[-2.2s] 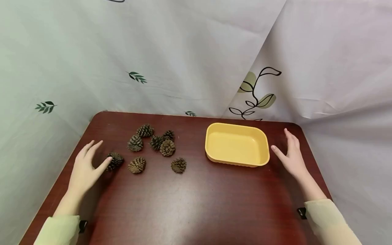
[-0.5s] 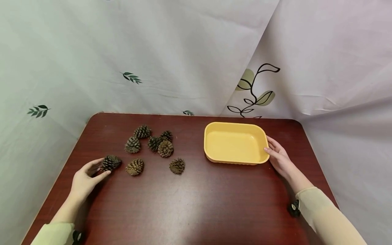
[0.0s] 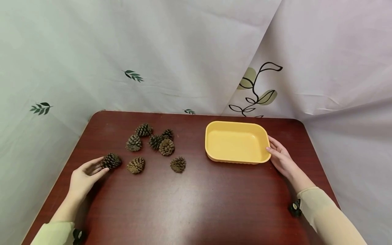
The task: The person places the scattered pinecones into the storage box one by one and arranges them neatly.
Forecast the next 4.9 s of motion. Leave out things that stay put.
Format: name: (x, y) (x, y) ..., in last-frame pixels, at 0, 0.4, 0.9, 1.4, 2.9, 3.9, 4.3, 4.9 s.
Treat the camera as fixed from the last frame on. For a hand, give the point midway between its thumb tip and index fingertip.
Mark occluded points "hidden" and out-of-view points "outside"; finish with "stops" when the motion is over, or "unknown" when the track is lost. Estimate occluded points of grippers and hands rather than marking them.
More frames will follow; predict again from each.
brown pinecone: (111, 161) (111, 161) (113, 149) (141, 139) (214, 142) (216, 151) stops
left hand: (99, 164) (98, 162) (100, 153) (128, 140) (208, 140) (214, 152) (214, 153) (211, 148)

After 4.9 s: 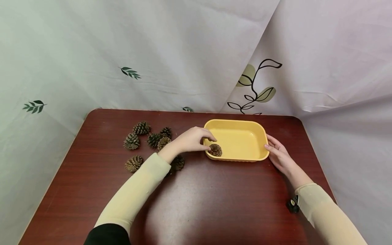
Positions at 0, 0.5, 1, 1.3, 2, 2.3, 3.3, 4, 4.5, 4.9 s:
brown pinecone: (178, 163) (178, 163) (178, 163) (178, 163) (178, 162) (178, 163) (181, 160) (191, 145) (204, 140) (217, 139)
left hand: (209, 146) (193, 147) (181, 151) (178, 154) (176, 160) (176, 162) (179, 159) (188, 145) (202, 140) (215, 140)

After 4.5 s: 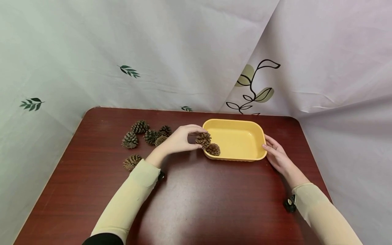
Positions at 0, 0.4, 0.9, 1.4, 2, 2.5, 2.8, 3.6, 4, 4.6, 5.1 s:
brown pinecone: (203, 139) (215, 139) (227, 143) (230, 146) (229, 148) (227, 149) stops
left hand: (200, 140) (214, 139) (226, 143) (230, 148) (228, 151) (227, 153) (226, 152) (224, 150) (221, 146) (197, 140) (172, 140)

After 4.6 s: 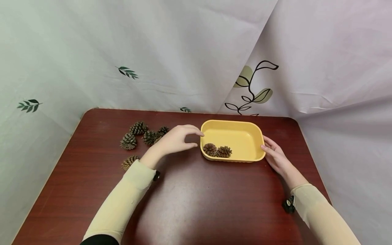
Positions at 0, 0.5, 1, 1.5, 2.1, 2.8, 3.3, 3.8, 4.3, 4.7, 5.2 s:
round brown pinecone: (162, 144) (162, 144) (162, 144) (163, 144) (163, 144) (166, 142) (179, 137) (201, 131) (224, 135) (235, 139) (241, 146)
left hand: (196, 141) (171, 141) (160, 142) (157, 143) (159, 145) (161, 142) (176, 136) (199, 130) (223, 134) (235, 138) (242, 145)

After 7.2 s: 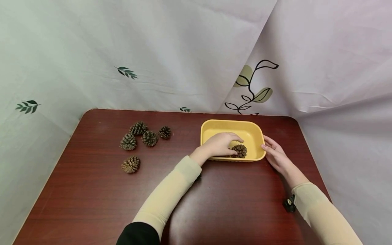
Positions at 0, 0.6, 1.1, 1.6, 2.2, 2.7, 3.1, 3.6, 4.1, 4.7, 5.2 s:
small dark pinecone: (165, 133) (165, 133) (165, 133) (165, 133) (165, 133) (165, 133) (164, 131) (164, 131) (165, 131) (164, 130) (172, 125)
left hand: (238, 148) (220, 139) (197, 132) (177, 128) (165, 126) (163, 128) (162, 126) (162, 125) (162, 129) (162, 129) (171, 124)

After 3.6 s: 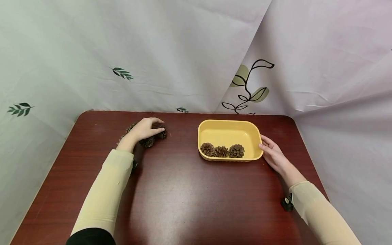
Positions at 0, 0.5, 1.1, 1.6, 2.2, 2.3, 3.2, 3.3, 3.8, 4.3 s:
small dark pinecone: (160, 132) (161, 132) (161, 131) (169, 125) (185, 124) (188, 125) (222, 133) (225, 134) (241, 139) (249, 141)
left hand: (159, 126) (159, 130) (159, 130) (168, 125) (184, 123) (187, 123) (222, 133) (226, 134) (243, 139) (252, 141)

